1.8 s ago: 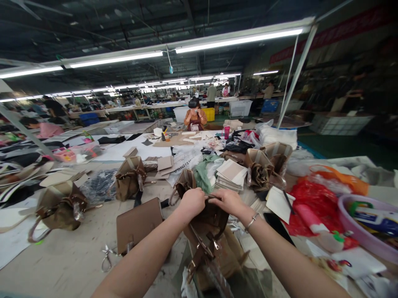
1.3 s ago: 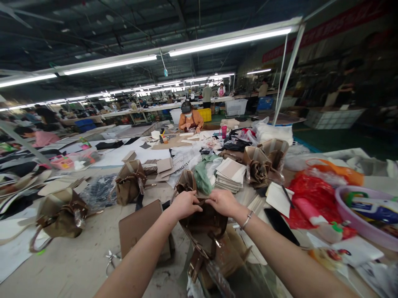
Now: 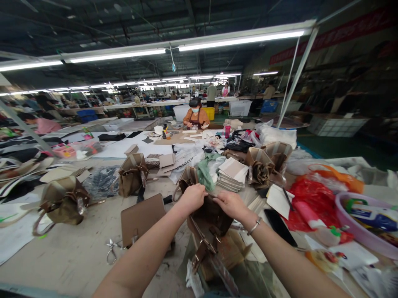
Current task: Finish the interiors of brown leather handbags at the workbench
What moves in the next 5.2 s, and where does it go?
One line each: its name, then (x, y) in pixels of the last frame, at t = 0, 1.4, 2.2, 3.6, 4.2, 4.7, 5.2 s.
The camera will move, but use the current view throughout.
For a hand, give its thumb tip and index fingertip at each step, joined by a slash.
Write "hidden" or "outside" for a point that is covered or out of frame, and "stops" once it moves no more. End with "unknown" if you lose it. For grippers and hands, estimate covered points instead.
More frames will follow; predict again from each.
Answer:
brown leather handbag: (210, 225) (212, 237) (216, 231) (225, 240) (224, 243) (224, 241) (224, 239)
left hand: (206, 194)/(203, 195) (207, 204)/(211, 200) (212, 198)/(213, 197) (208, 206)/(212, 201) stops
right hand: (214, 199)/(219, 204) (214, 204)/(218, 208) (217, 201)/(220, 205) (227, 206)/(231, 211) (227, 205)/(231, 212) (218, 205)/(222, 208) (218, 206)/(216, 203)

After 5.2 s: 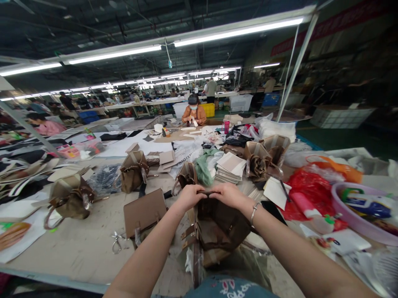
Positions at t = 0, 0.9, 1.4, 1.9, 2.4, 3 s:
right hand: (211, 197)/(210, 194) (213, 198)/(211, 182) (210, 196)/(209, 195) (211, 192)/(209, 191) (208, 196)/(210, 193) (205, 192)/(210, 194)

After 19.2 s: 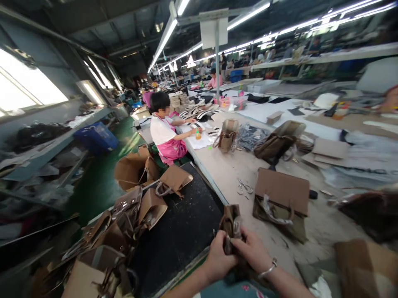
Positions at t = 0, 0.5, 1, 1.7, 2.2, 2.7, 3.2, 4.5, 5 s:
brown leather handbag: (233, 234) (375, 274) outside outside outside outside outside outside outside
left hand: (242, 257)/(232, 243) (254, 220)/(248, 223) outside outside outside outside outside outside outside

